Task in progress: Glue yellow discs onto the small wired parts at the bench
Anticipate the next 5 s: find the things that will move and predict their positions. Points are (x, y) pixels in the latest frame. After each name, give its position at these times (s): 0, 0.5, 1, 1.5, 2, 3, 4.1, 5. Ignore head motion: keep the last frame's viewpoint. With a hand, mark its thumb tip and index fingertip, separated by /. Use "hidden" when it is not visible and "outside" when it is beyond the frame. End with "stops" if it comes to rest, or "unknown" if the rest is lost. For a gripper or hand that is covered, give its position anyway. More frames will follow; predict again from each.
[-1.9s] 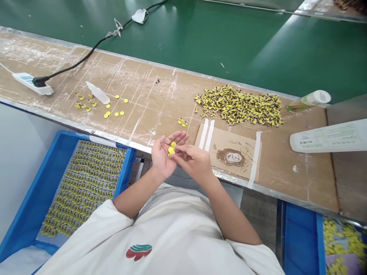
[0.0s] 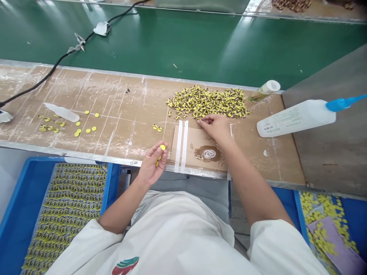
handful of yellow discs: (158, 161) (160, 158) (165, 155) (172, 159) (173, 159) (175, 158) (174, 159) hidden
yellow disc: (163, 147) (165, 145) (169, 143) (179, 144) (182, 144) (181, 143) (183, 144) (194, 154)
small yellow-black wired part: (199, 120) (228, 122) (231, 128) (236, 138) (217, 152) (218, 152) (217, 152) (199, 154)
left hand: (162, 148)/(160, 143) (164, 146)/(162, 141) (168, 144)/(167, 139) (178, 146)/(177, 140) (181, 144)/(183, 141) (180, 144)/(181, 141) (183, 146)/(182, 141) (193, 155)/(195, 151)
right hand: (198, 121)/(201, 121) (231, 124)/(229, 123) (232, 129)/(234, 128) (238, 139)/(241, 135) (219, 155)/(218, 151) (220, 156)/(223, 153) (220, 155)/(224, 153) (203, 153)/(207, 152)

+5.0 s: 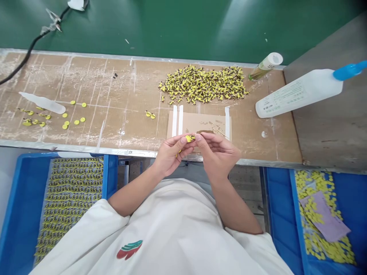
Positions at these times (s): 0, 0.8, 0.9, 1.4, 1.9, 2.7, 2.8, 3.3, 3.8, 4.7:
handful of yellow discs: hidden hidden hidden hidden hidden hidden hidden (152, 150) (149, 148) (142, 151)
yellow disc: (188, 138) (188, 140) (188, 140) (186, 140) (182, 140) (175, 141) (172, 141) (163, 139) (161, 136) (156, 119)
small yellow-black wired part: (193, 137) (190, 138) (190, 138) (187, 138) (183, 139) (175, 140) (172, 139) (164, 138) (162, 135) (156, 117)
left hand: (187, 139)/(189, 136) (187, 139)/(188, 136) (187, 140)/(188, 136) (186, 140)/(187, 139) (188, 138)/(191, 138) (176, 143)/(178, 139) (173, 144)/(175, 139) (165, 142)/(163, 140) (161, 140)/(160, 137) (138, 138)/(147, 133)
right hand: (197, 136)/(202, 134) (195, 140)/(199, 137) (195, 140)/(199, 137) (192, 141)/(195, 138) (191, 138)/(196, 137) (178, 139)/(183, 137) (175, 139)/(180, 138) (167, 138)/(172, 137) (164, 135)/(170, 133) (157, 119)/(159, 117)

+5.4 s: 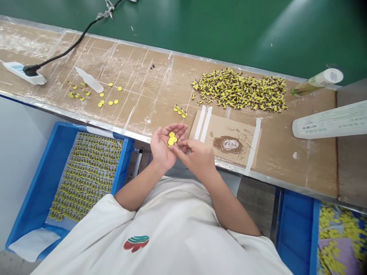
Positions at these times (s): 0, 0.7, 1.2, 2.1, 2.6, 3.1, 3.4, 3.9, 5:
handful of yellow discs: (173, 138) (185, 141) (200, 145) (197, 141) (195, 139) (203, 125) (208, 117) (216, 117) (216, 117)
yellow disc: hidden (183, 150) (210, 147) (214, 141) (199, 130) (202, 127) (220, 120) (227, 121) (225, 120)
small yellow-black wired part: hidden hidden hidden hidden hidden (235, 110) (237, 111) (258, 111) (251, 143)
left hand: (163, 127)/(175, 127) (176, 129)/(185, 134) (201, 134)/(209, 135) (213, 141)/(214, 136) (198, 129)/(198, 126) (202, 127)/(201, 124) (219, 120)/(220, 117) (226, 120)/(228, 118) (225, 121)/(228, 119)
right hand: (173, 148)/(179, 149) (182, 153)/(184, 151) (214, 149)/(215, 142) (219, 141)/(225, 135) (235, 112)/(239, 108) (239, 112)/(236, 109) (240, 113)/(242, 110) (256, 111)/(258, 108) (249, 146)/(254, 145)

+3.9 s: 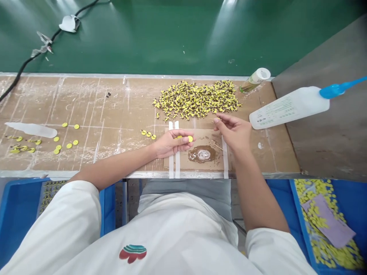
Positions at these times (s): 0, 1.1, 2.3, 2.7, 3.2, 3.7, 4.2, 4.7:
handful of yellow discs: (179, 137) (180, 137) (179, 138) (179, 138) (179, 139) (176, 146) (171, 157) (171, 157)
yellow disc: (190, 139) (189, 138) (189, 140) (189, 140) (190, 140) (188, 139) (185, 152) (186, 153)
small yellow-black wired part: (216, 118) (218, 152) (212, 152) (211, 152) (212, 152) (221, 148) (196, 152) (193, 152)
left hand: (189, 139)/(191, 135) (188, 140)/(191, 135) (189, 141)/(191, 136) (188, 141)/(191, 137) (188, 142)/(191, 137) (187, 138)/(190, 136) (184, 152)/(185, 148) (186, 154)/(189, 148)
right hand: (213, 120)/(215, 115) (217, 156)/(221, 153) (213, 157)/(215, 151) (212, 157)/(212, 151) (212, 156)/(214, 153) (226, 150)/(230, 147) (201, 153)/(203, 149) (198, 154)/(201, 152)

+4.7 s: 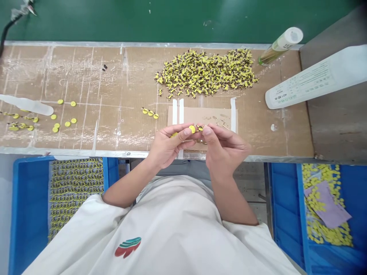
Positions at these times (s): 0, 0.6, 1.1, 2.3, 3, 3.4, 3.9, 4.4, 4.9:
handful of yellow discs: (174, 134) (175, 136) (174, 137) (172, 139) hidden hidden hidden (179, 149) (178, 149)
yellow disc: (192, 129) (193, 131) (192, 131) (189, 132) (198, 134) (201, 136) (199, 140) (197, 141) (194, 142)
small yellow-black wired part: (200, 128) (198, 129) (195, 130) (190, 131) (199, 132) (201, 134) (200, 138) (198, 139) (194, 139)
left hand: (192, 130)/(195, 125) (193, 131)/(195, 126) (192, 131)/(192, 126) (190, 133)/(190, 132) (200, 133)/(200, 132) (203, 134)/(202, 133) (197, 139)/(199, 137) (197, 142)/(198, 138) (195, 142)/(195, 139)
right hand: (206, 130)/(210, 127) (205, 131)/(208, 128) (200, 134)/(205, 129) (195, 136)/(198, 131) (203, 132)/(208, 129) (204, 135)/(209, 131) (203, 136)/(207, 132) (201, 139)/(206, 135) (196, 139)/(202, 136)

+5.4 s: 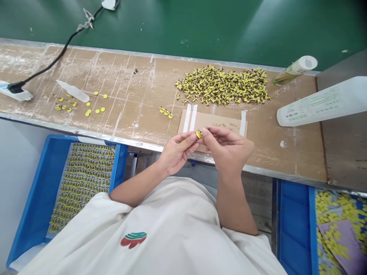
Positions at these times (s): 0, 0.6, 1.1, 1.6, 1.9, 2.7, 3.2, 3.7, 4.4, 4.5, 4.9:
handful of yellow discs: hidden hidden (151, 140) (150, 139) (153, 138) (163, 139) (173, 139) (170, 141) stops
yellow disc: (198, 134) (197, 134) (173, 118) stops
yellow disc: hidden hidden hidden hidden hidden (169, 142) (184, 137) (184, 141) (175, 130) (174, 130) (178, 131)
small yellow-black wired part: (200, 133) (198, 132) (173, 116) stops
left hand: (196, 135)/(197, 133) (190, 135)/(193, 133) (144, 128)/(156, 126) (146, 127)/(154, 125) (145, 125)/(157, 122) (157, 126)/(165, 124) (180, 138)/(181, 130) (180, 139)/(185, 136) (173, 131)/(172, 126) (174, 132)/(173, 125) (177, 132)/(176, 127)
right hand: (203, 130)/(208, 129) (203, 129)/(206, 129) (174, 118)/(173, 118) (174, 119)/(175, 118) (174, 120)/(176, 117) (168, 146)/(169, 138) (184, 139)/(188, 139) (187, 141)/(193, 139) (237, 105)/(243, 100) (234, 104)/(239, 101) (234, 104)/(239, 98)

